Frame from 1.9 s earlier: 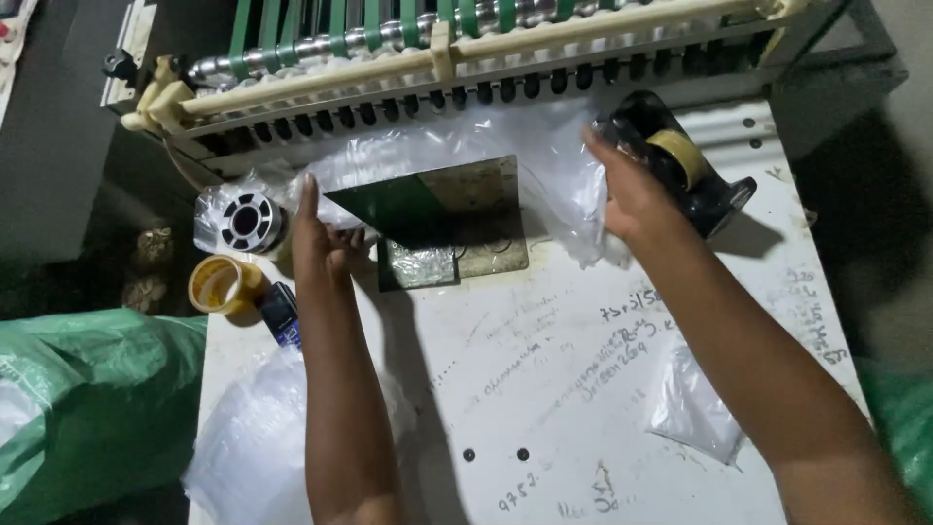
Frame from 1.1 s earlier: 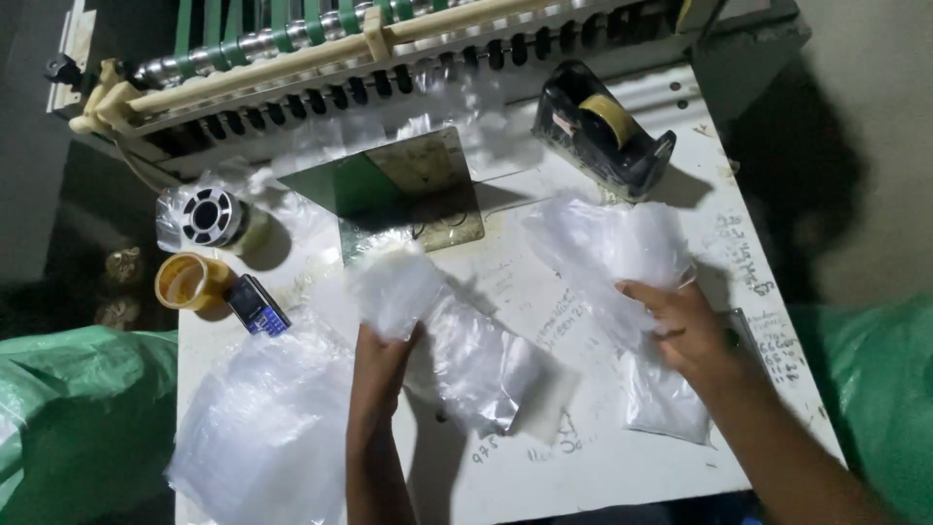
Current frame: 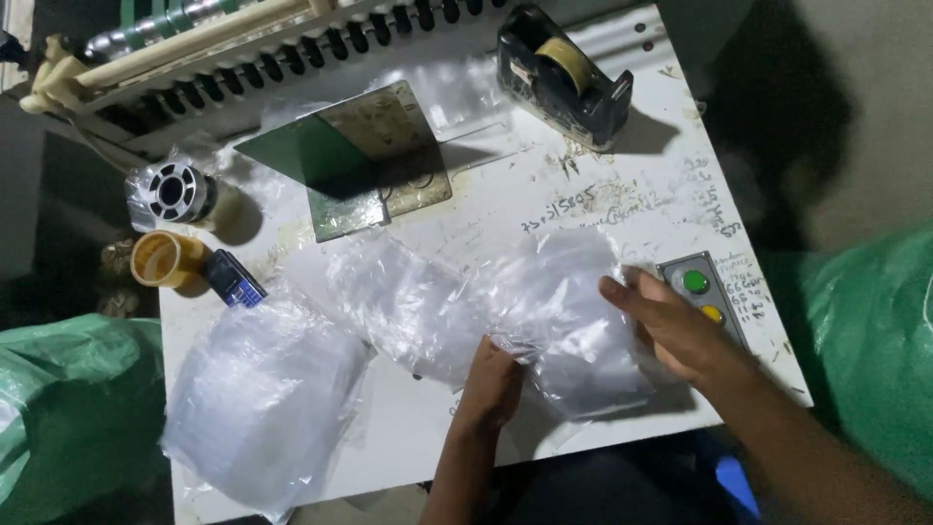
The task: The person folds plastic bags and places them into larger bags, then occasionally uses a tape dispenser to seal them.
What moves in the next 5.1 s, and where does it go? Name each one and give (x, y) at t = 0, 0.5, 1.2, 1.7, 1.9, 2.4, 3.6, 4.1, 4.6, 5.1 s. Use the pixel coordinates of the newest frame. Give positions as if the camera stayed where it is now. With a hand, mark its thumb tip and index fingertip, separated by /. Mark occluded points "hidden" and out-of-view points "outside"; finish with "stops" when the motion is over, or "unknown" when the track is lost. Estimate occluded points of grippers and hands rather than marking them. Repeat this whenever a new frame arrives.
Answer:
stack of clear plastic bags: (561, 321) (569, 331) (601, 319) (613, 368) (568, 328) (563, 329) (587, 460) (585, 473) (560, 451) (514, 419)
left hand: (542, 334)/(530, 343) (555, 360)/(563, 357) (468, 299)/(473, 294) (532, 306)/(531, 299) (517, 349)/(484, 301) (545, 348)/(479, 315) (547, 466)/(552, 435) (572, 524)/(533, 485) (555, 488)/(527, 446) (501, 416)/(512, 412)
right hand: (618, 286)/(621, 281) (582, 332)/(574, 302) (691, 297)/(682, 260) (633, 315)/(628, 285) (595, 295)/(599, 269) (664, 257)/(668, 228) (622, 417)/(607, 367) (557, 378)/(545, 333) (592, 509)/(544, 407) (535, 447)/(545, 356)

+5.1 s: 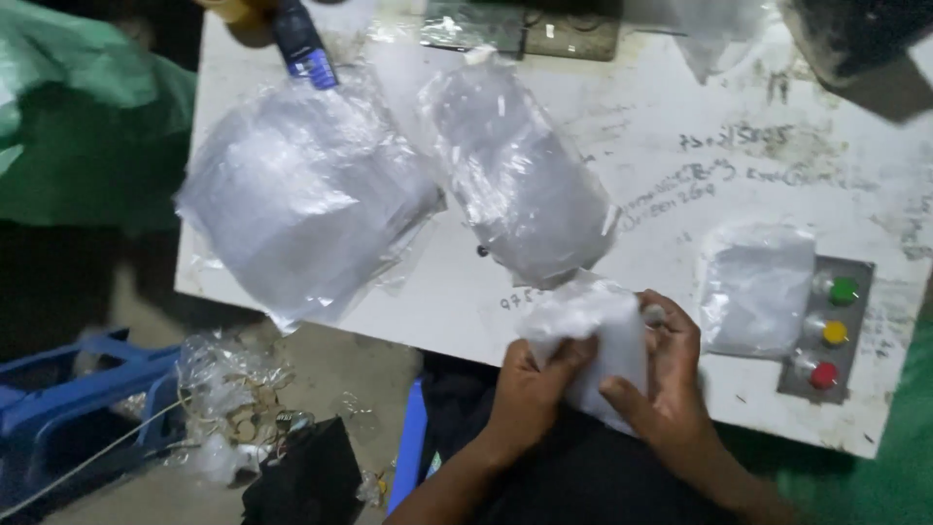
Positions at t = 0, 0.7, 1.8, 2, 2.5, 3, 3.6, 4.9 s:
stack of clear plastic bags: (595, 347) (673, 314) (617, 325) (619, 345) (679, 319) (674, 278) (634, 311) (634, 364)
single clear outer bag: hidden (313, 212) (553, 306) (606, 336) (674, 312) (674, 278) (637, 304) (635, 360)
left hand: (590, 341)/(597, 340) (301, 235)/(328, 244) (536, 263)/(566, 274) (577, 305)/(588, 284) (647, 283)/(638, 284) (670, 328)/(672, 305) (634, 286)/(643, 264) (629, 335)/(616, 327)
right hand: (610, 385)/(653, 298) (652, 316)/(663, 289) (628, 353)/(627, 316) (645, 367)/(640, 339) (715, 342)/(697, 290) (739, 307)/(712, 284) (618, 375)/(633, 323) (648, 331)/(643, 308)

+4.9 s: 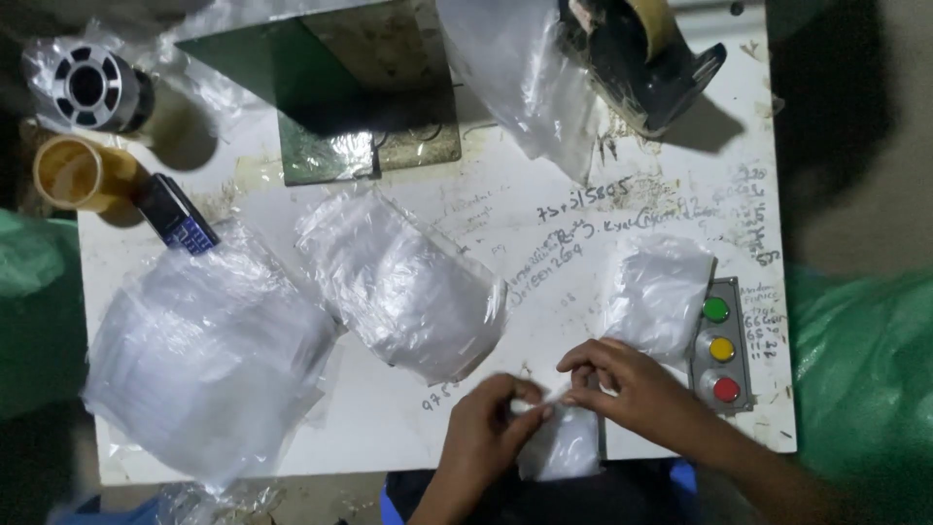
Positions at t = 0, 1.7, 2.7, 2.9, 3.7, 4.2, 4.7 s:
packet of folded plastic bags: (659, 296) (669, 302) (586, 431) (596, 427) (602, 370) (694, 447) hidden
left hand: (548, 409)/(536, 402) (655, 287)/(651, 263) (575, 386)/(564, 384) (576, 402)/(572, 395) (597, 400)/(594, 384) (690, 413)/(668, 360) (349, 325)/(324, 333)
right hand: (567, 398)/(559, 373) outside (599, 402)/(601, 384) (608, 398)/(598, 367) (718, 156)/(737, 188) (695, 384)/(698, 369) (755, 367)/(763, 345)

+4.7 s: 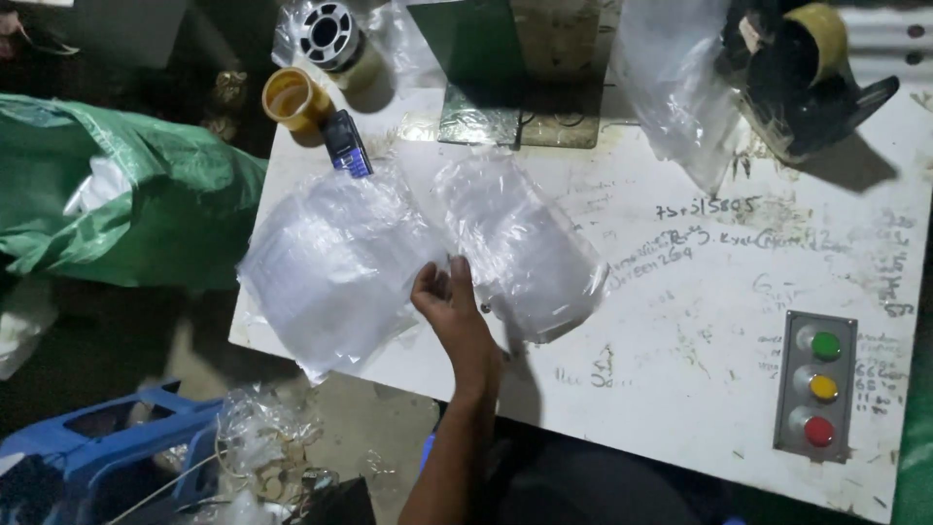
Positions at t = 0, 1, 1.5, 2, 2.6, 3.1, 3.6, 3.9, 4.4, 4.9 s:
stack of clear plastic bags: (522, 245) (624, 454) (612, 428) (592, 398) (633, 375) (644, 377) (665, 377) (670, 382) (629, 388) (615, 330)
single clear outer bag: hidden hidden hidden hidden (369, 291) (419, 329) (423, 343) (434, 339) (574, 365) (606, 325)
left hand: (466, 258)/(434, 269) (577, 439)/(551, 462) (561, 399)/(530, 378) (558, 382)/(562, 365) (380, 322)/(379, 319) (398, 323)/(401, 319) (404, 320)/(405, 321) (412, 313)/(415, 316) (566, 324)/(570, 348) (655, 372)/(645, 367)
right hand: (845, 418)/(859, 399) (658, 439)/(640, 409) (634, 417)/(628, 414) (590, 398)/(580, 364) (605, 372)/(612, 353) (620, 372)/(632, 349) (642, 372)/(657, 358) (649, 377)/(664, 361) (639, 375)/(649, 356) (638, 361)/(653, 339)

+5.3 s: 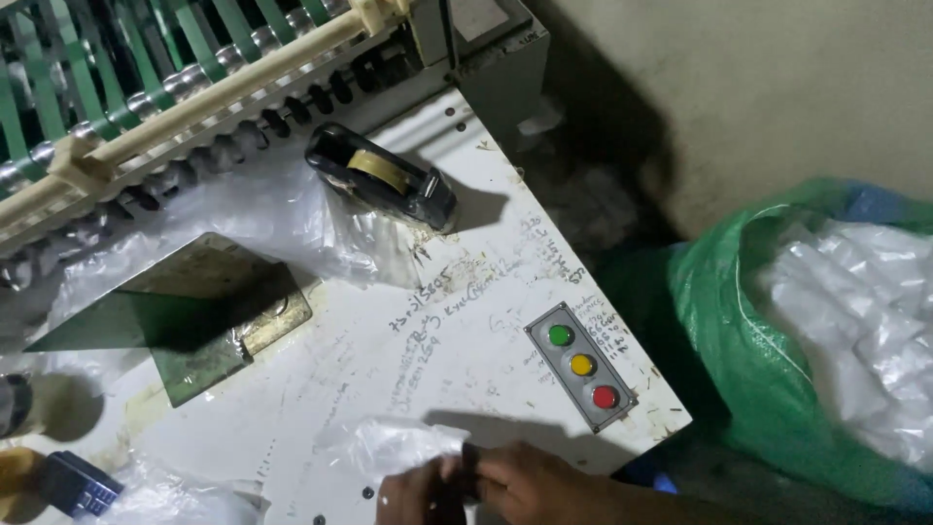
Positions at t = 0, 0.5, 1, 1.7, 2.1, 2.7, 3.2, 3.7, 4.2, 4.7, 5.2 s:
stack of clear plastic bags: (408, 449) (481, 413) (521, 301) (541, 303) stops
stack of clear plastic bags: (313, 226) (313, 226) (313, 226) (299, 225) (319, 220) (425, 319) (398, 374) outside outside outside (464, 467)
stack of clear plastic bags: hidden hidden hidden (125, 297) outside (364, 418) (355, 408) stops
single clear outer bag: (405, 449) (482, 413) (522, 301) (544, 301) stops
left hand: (441, 479)/(450, 461) (537, 467)/(521, 459) outside (38, 345)/(117, 350) (7, 356)/(19, 374) (342, 403)/(252, 387) (373, 401)/(375, 378) outside outside outside outside/(426, 514)
right hand: (462, 489)/(446, 490) (554, 441)/(540, 404) (476, 327)/(475, 309) (304, 197)/(310, 207) (330, 240)/(368, 225) (447, 333)/(460, 276) (510, 279)/(477, 250) (550, 512)/(554, 485) outside outside (485, 512)/(488, 484)

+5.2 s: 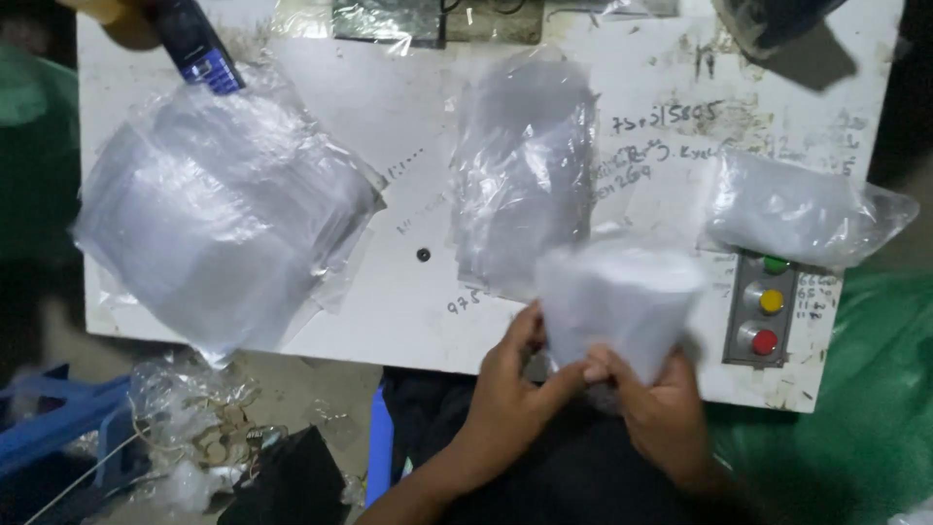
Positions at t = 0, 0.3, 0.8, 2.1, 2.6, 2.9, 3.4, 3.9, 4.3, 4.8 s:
stack of clear plastic bags: (615, 306) (584, 336) (622, 300) (615, 316) (577, 321) (574, 315) (567, 300) (654, 296) (661, 286) (663, 312)
single clear outer bag: hidden hidden (245, 227) (330, 280) (524, 326) (533, 317) (553, 294) (652, 294) (661, 286) (665, 305)
left hand: (585, 353)/(554, 320) (551, 345)/(550, 278) (245, 252)/(254, 257) (309, 254)/(310, 257) (507, 271)/(509, 292) (541, 289)/(535, 297) (608, 320)/(589, 311) (685, 330)/(680, 314) (657, 321)/(673, 274) (642, 292)/(651, 290)
right hand: (599, 355)/(602, 334) (587, 356)/(578, 319) (594, 307)/(617, 285) (586, 332)/(614, 296) (565, 343)/(577, 311) (546, 356)/(534, 311) (599, 333)/(607, 295) (675, 333)/(671, 306) (659, 314)/(685, 305) (645, 363)/(677, 313)

